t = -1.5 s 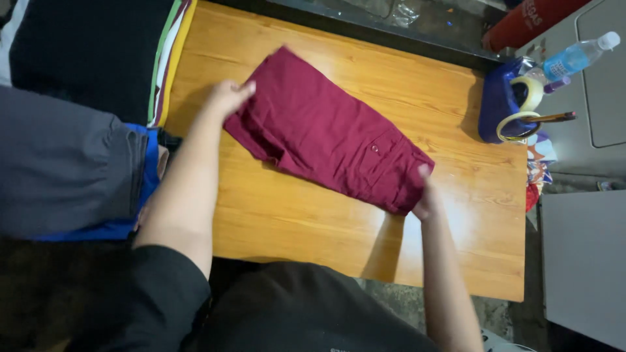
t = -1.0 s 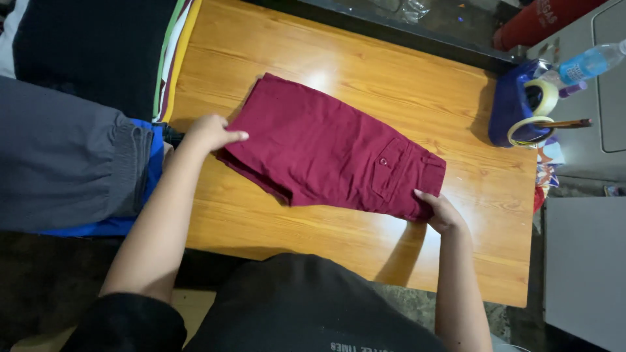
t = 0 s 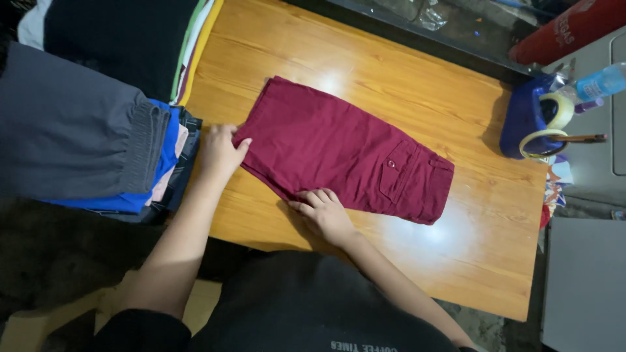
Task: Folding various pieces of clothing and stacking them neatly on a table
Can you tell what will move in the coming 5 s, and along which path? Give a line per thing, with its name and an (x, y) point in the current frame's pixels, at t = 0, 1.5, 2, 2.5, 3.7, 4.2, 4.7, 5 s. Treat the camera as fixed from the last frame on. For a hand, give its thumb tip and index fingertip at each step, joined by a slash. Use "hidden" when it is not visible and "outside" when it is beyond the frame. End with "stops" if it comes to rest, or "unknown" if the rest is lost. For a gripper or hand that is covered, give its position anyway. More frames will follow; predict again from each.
maroon shorts: (340, 154) (325, 152) (321, 151) (321, 151) (324, 169) (315, 162) stops
left hand: (247, 140)/(236, 130) (305, 121)/(306, 98) (337, 170)/(343, 143) (337, 201)/(342, 169) (227, 97)/(232, 92) (333, 173)/(349, 150) (322, 140)/(310, 110) (275, 170)/(273, 139)
right hand: (305, 216)/(297, 204) (359, 172)/(365, 147) (357, 171)/(364, 146) (357, 171)/(364, 146) (453, 173)/(458, 161) (343, 172)/(354, 151) stops

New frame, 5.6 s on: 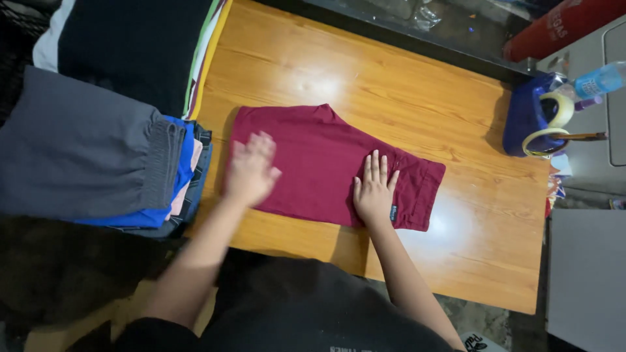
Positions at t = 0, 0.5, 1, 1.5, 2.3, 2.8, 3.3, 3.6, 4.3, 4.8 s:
maroon shorts: (333, 171) (333, 171) (333, 171) (333, 171) (326, 168) (336, 166) (331, 144) stops
left hand: (285, 177)/(280, 147) (368, 184)/(376, 156) (346, 157)/(351, 149) (282, 163)/(265, 137) (240, 192)/(253, 176) (228, 98)/(243, 84) (344, 171)/(353, 144) (265, 132)/(258, 104) (292, 201)/(295, 180) (295, 185)/(310, 177)
right hand: (356, 179)/(368, 157) (356, 184)/(364, 161) (356, 181)/(367, 158) (356, 179)/(366, 157) (391, 224)/(394, 197) (453, 174)/(454, 157) (356, 162)/(364, 139) (354, 159)/(364, 136) (303, 195)/(301, 183) (330, 181)/(343, 173)

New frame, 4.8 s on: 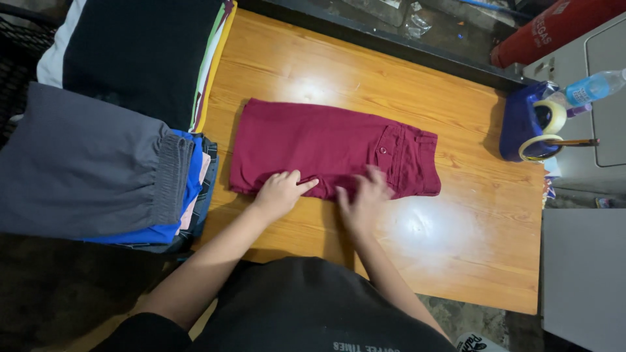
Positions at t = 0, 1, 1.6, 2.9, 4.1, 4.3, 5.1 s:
maroon shorts: (331, 152) (337, 166) (358, 143) (361, 142) (336, 183) (289, 170) (107, 164)
left hand: (300, 193)/(315, 184) (267, 167)/(285, 161) (308, 145)/(306, 138) (315, 194)/(331, 156) (278, 219)/(272, 216) (244, 227)/(241, 237) outside/(6, 181)
right hand: (336, 188)/(348, 179) (340, 243)/(341, 219) (372, 204)/(369, 198) (342, 210)/(355, 180) (418, 161)/(419, 153) (372, 104)/(377, 97) (75, 95)/(80, 68)

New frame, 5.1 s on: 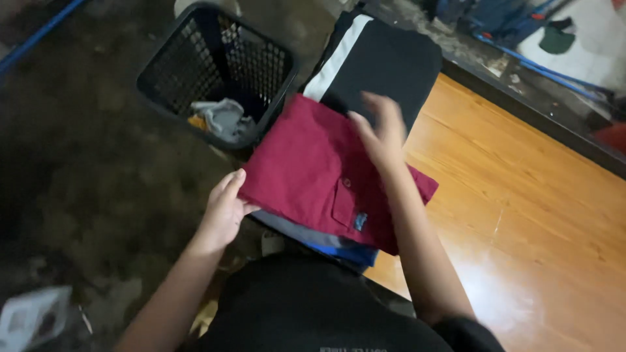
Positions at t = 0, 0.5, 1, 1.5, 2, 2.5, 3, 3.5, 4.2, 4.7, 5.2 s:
maroon shorts: (328, 176) (333, 178) (325, 186) (327, 179) (326, 181) (328, 178) (329, 180) (332, 189) stops
light gray shorts with white trim: (223, 119) (223, 119) (223, 119) (223, 119) (223, 119) (223, 119) (223, 119) (223, 119) (232, 119) (204, 85) (236, 69)
left hand: (244, 167)/(247, 169) (279, 158)/(275, 133) (266, 173)/(264, 150) (337, 173)/(351, 147) (334, 159)/(338, 127) (281, 115)/(273, 121) (290, 124)/(283, 112) (238, 119)/(239, 99) (184, 93)/(195, 94) (193, 96)/(174, 51) (205, 58)/(215, 56)
right hand: (349, 119)/(362, 99) (404, 216)/(405, 214) (392, 230)/(399, 219) (334, 195)/(344, 160) (334, 194)/(360, 163) (349, 201)/(385, 175) (348, 197)/(383, 172) (252, 112)/(257, 83) (212, 135)/(218, 130) (208, 74)/(208, 72) (247, 71)/(282, 43)

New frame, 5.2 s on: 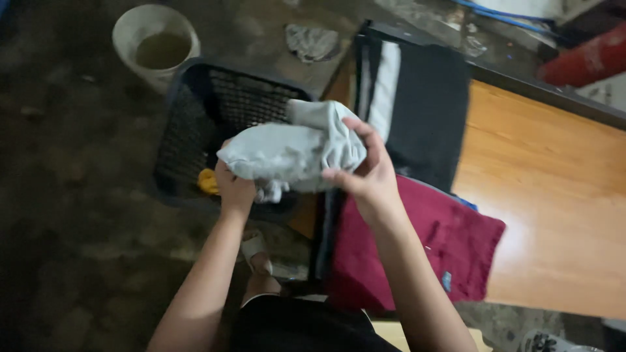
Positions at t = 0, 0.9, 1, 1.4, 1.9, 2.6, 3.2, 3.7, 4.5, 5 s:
light gray shorts with white trim: (291, 152) (593, 231) (592, 226) (540, 220) (593, 192) (561, 220) (574, 159) (531, 161) outside outside
left hand: (246, 144)/(255, 138) (552, 176)/(547, 166) (521, 173)/(510, 167) (545, 164)/(533, 157) (570, 160)/(565, 149) (553, 211)/(514, 200) outside (494, 205)/(498, 199) outside (581, 163)/(599, 165)
right hand: (329, 168)/(350, 121) outside outside (571, 250)/(574, 233) outside (612, 247)/(593, 236) (528, 254)/(506, 246) (558, 204)/(564, 189) outside outside

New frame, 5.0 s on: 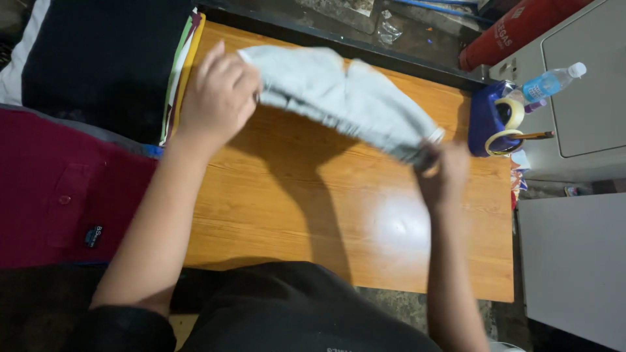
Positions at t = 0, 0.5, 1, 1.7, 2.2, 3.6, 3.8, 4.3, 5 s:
light gray shorts with white trim: (340, 98) (312, 147) (312, 170) (297, 153) (294, 192) (289, 168) (293, 166) (287, 156) (289, 168)
left hand: (251, 91)/(260, 89) (326, 237)/(333, 220) (301, 245)/(311, 241) (245, 134)/(248, 130) (258, 164)/(249, 156) (287, 168)/(283, 140) (283, 180)/(288, 156) (292, 195)/(295, 180) (310, 212)/(303, 213)
right hand: (427, 160)/(424, 145) (344, 194)/(342, 181) (343, 248)/(358, 228) (338, 123)/(341, 108) (327, 211)/(333, 202) (300, 172)/(302, 143) (301, 194)/(305, 166) (320, 234)/(331, 202) (321, 215)/(342, 179)

